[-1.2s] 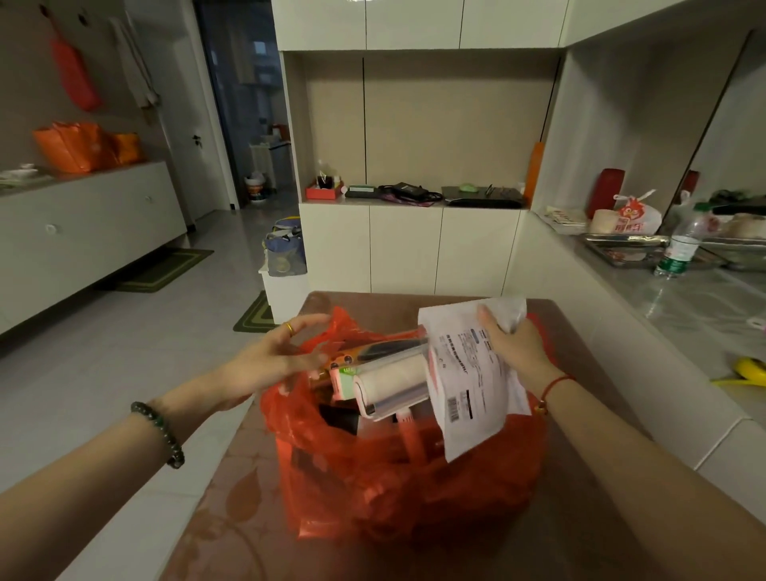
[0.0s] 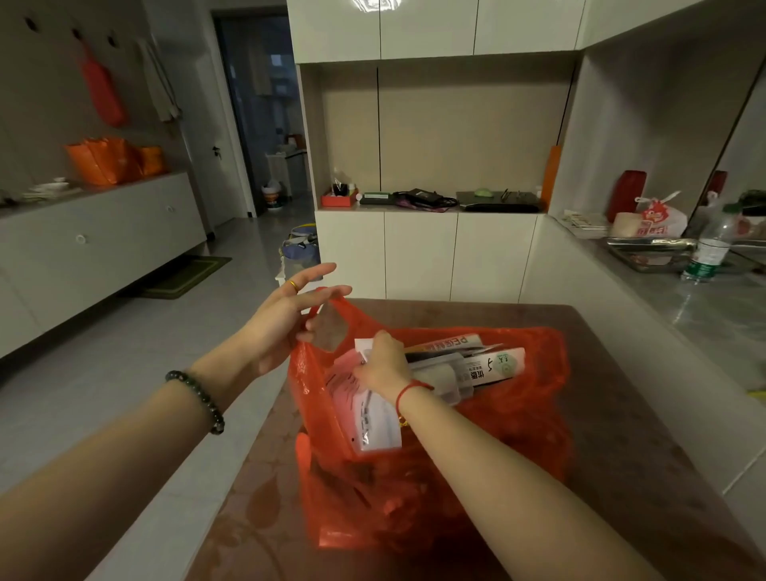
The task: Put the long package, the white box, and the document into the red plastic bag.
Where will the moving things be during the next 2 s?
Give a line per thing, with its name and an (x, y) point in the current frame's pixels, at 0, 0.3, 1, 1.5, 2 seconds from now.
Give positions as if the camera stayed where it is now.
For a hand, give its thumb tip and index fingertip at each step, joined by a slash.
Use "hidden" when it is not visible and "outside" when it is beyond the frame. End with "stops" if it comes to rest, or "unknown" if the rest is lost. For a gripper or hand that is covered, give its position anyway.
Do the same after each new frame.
red plastic bag: (413, 467) (424, 466) (439, 444) (436, 405) (439, 357)
white printed document: (363, 401) (369, 387) (369, 387) (364, 372) hidden
left hand: (333, 294)/(340, 267) (326, 296)/(332, 271) (323, 279)/(323, 251) (318, 251)/(319, 263) (319, 150)/(336, 168)
right hand: (359, 364)/(362, 353) (402, 305)/(428, 272) (587, 295)/(585, 287) (555, 231)/(542, 234) (554, 154)/(542, 150)

